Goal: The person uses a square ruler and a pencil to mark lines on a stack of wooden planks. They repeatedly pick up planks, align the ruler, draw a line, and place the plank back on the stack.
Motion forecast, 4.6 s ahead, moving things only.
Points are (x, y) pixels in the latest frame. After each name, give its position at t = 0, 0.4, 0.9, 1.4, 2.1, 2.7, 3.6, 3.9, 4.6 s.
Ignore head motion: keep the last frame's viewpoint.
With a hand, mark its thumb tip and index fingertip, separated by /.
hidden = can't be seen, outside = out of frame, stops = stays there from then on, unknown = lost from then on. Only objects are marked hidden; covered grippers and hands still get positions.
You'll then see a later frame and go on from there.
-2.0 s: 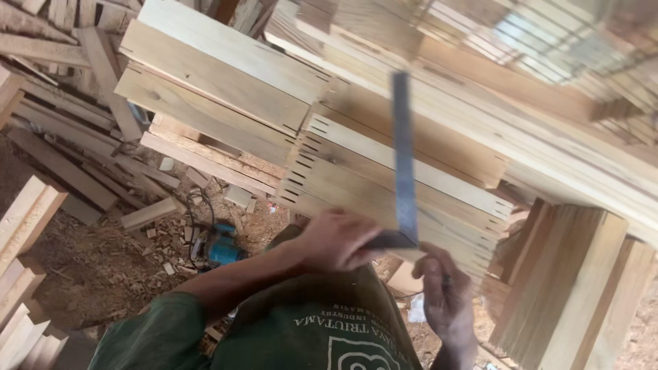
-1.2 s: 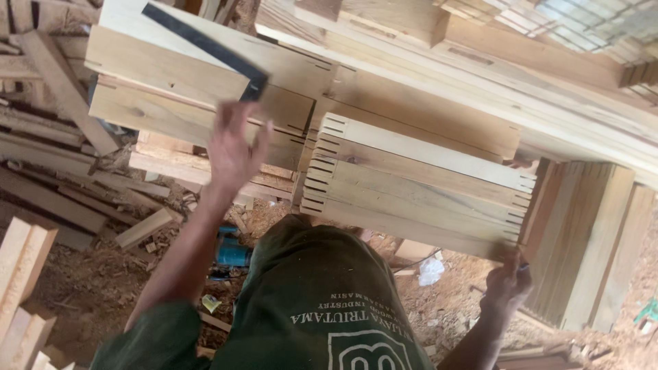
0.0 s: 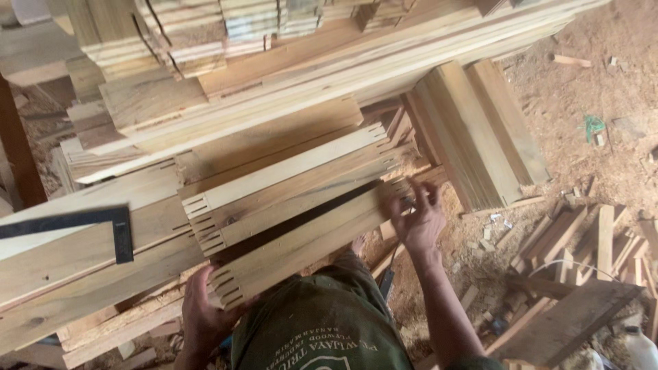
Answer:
dark pencil: (407, 209) (390, 223) hidden hidden hidden (412, 110) (362, 118) (451, 97) hidden
pair of tan slotted planks: (308, 245) (335, 249) (474, 57) outside outside stops
pair of white and brown slotted planks: (290, 183) (290, 183) (290, 183) (290, 183) (290, 183) (304, 172) (288, 150) (295, 138) outside
left hand: (253, 296)/(211, 264) (277, 306)/(257, 264) (485, 158)/(480, 103) (394, 213)/(367, 201) (300, 210)/(269, 204) (270, 175)/(226, 167) (306, 176)/(268, 128) (408, 129)/(396, 52) (429, 135)/(414, 90)
right hand: (399, 194)/(408, 177) (382, 226)/(377, 197) (585, 124)/(586, 60) outside outside (412, 112)/(408, 109) (368, 130)/(358, 102) (442, 121)/(441, 82) outside

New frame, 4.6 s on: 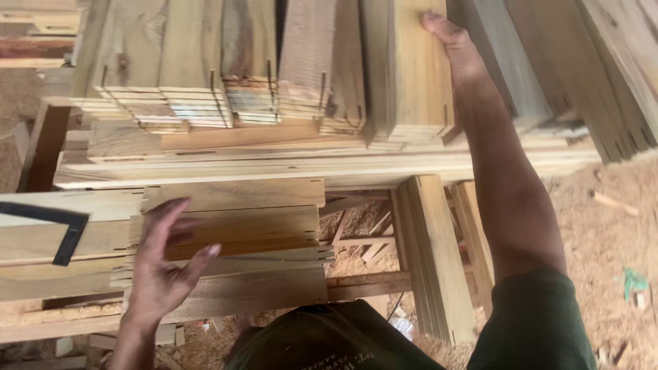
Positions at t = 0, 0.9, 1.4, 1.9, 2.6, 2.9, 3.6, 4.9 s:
black metal square ruler: (43, 214) (43, 214) (43, 214) (8, 198) (107, 207) (166, 201) (346, 312) (328, 255)
dark pencil: hidden hidden (250, 218) (130, 276) (69, 302) (32, 318) (265, 293) hidden
pair of white and brown slotted planks: (422, 62) (343, 9) hidden hidden hidden hidden hidden hidden
tan slotted plank with small knot: (46, 243) (46, 243) (46, 243) (46, 243) (46, 243) (22, 228) outside (230, 242)
left hand: (216, 249)/(189, 204) (166, 254)/(144, 229) (54, 246)/(18, 242) (0, 242)/outside outside outside outside (220, 271)/(223, 229)
right hand: (426, 19)/(414, 20) outside (234, 228)/(236, 211) (118, 283)/(113, 265) outside (40, 293)/(29, 268) (278, 290)/(277, 287) (312, 237)/(320, 225)

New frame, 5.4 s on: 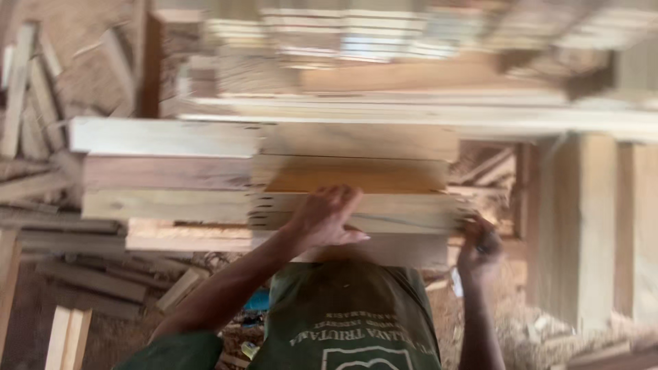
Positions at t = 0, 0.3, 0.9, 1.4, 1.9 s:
black metal square ruler: (487, 236) (484, 201) (446, 200) (447, 197) hidden
tan slotted plank with small knot: (360, 203) (370, 196) (351, 193) stops
white slotted plank: (164, 138) (164, 138) (167, 129) (131, 154) (127, 195)
left hand: (366, 238)/(357, 196) (351, 230)/(340, 183) (142, 156)/(134, 106) (126, 174)/(98, 131) (127, 199)/(111, 184)
right hand: (476, 217)/(473, 211) (463, 208)/(457, 204) (438, 208)/(432, 201) (441, 207)/(435, 198) (444, 212)/(441, 206)

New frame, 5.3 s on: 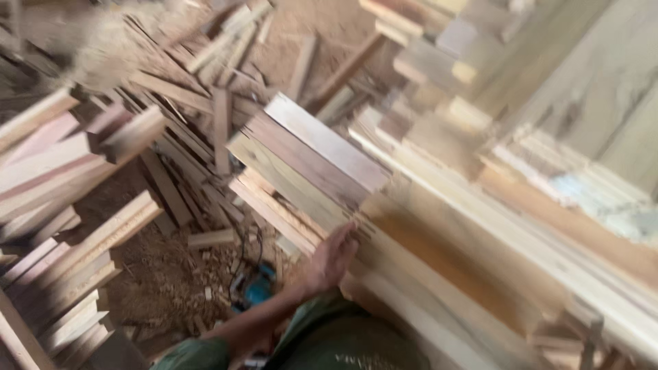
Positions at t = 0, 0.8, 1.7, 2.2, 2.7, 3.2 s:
black metal square ruler: (593, 334) outside outside outside outside outside
gray-streaked slotted plank: hidden (403, 314) (430, 317) (428, 318) (425, 319) (404, 310)
tan slotted plank with small knot: hidden (413, 296) (439, 301) (438, 300) (435, 300) (416, 294)
white slotted plank: hidden (384, 327) (415, 333) (417, 338) (416, 340) (388, 328)
left hand: (353, 245)/(352, 225) (333, 257)/(342, 240) (349, 251)/(355, 236) (348, 246)/(353, 230) (335, 250)/(342, 232) (325, 261)/(332, 248)
right hand: (532, 342)/(537, 349) outside outside outside outside outside

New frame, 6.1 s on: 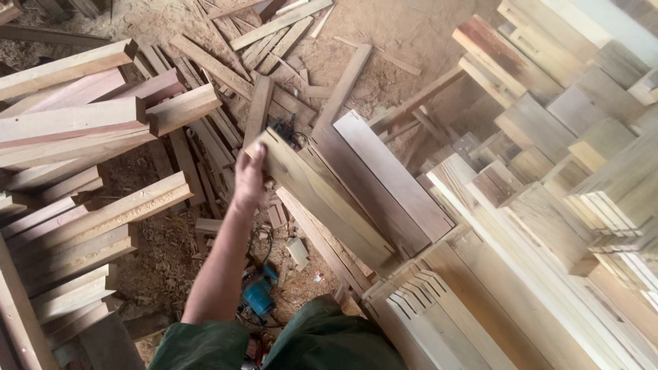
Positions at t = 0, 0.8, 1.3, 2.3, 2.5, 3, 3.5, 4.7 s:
gray-streaked slotted plank: (452, 339) (452, 339) (452, 339) outside outside outside outside outside
tan slotted plank with small knot: (468, 327) (468, 327) (468, 327) outside outside outside outside outside
white slotted plank: (430, 341) (430, 341) (430, 341) outside outside outside outside outside
yellowish slotted plank: (321, 200) (461, 278) (515, 354) outside outside outside outside outside
left hand: (263, 142)/(262, 137) (427, 254)/(421, 226) (491, 326)/(501, 308) (433, 311)/(434, 285) (440, 315)/(442, 283) (447, 328)/(453, 299) (428, 323)/(432, 310) (441, 335)/(442, 313)

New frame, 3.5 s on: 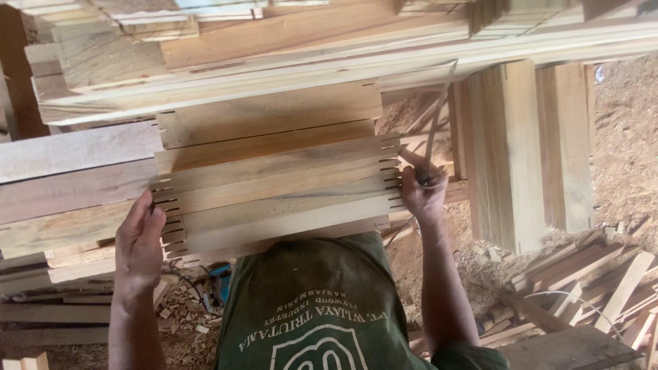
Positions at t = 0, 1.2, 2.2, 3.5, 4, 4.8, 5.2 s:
gray-streaked slotted plank: (283, 206) (292, 198) (276, 182) stops
tan slotted plank with small knot: (280, 185) (288, 177) (288, 158) stops
white slotted plank: (286, 226) (296, 217) (297, 199) stops
yellowish slotted plank: (278, 165) (285, 158) (293, 134) stops
pinkish slotted plank: (74, 192) (74, 192) (74, 192) (68, 184) (69, 189) (65, 250) (156, 268)
left hand: (159, 209)/(165, 191) (162, 208)/(164, 186) (71, 205)/(60, 193) outside (72, 214)/(24, 166) (17, 274)/(25, 236) (103, 289)/(131, 268)
right hand: (406, 169)/(403, 162) (419, 159)/(410, 146) (413, 153)/(403, 146) (372, 151)/(370, 141) unknown

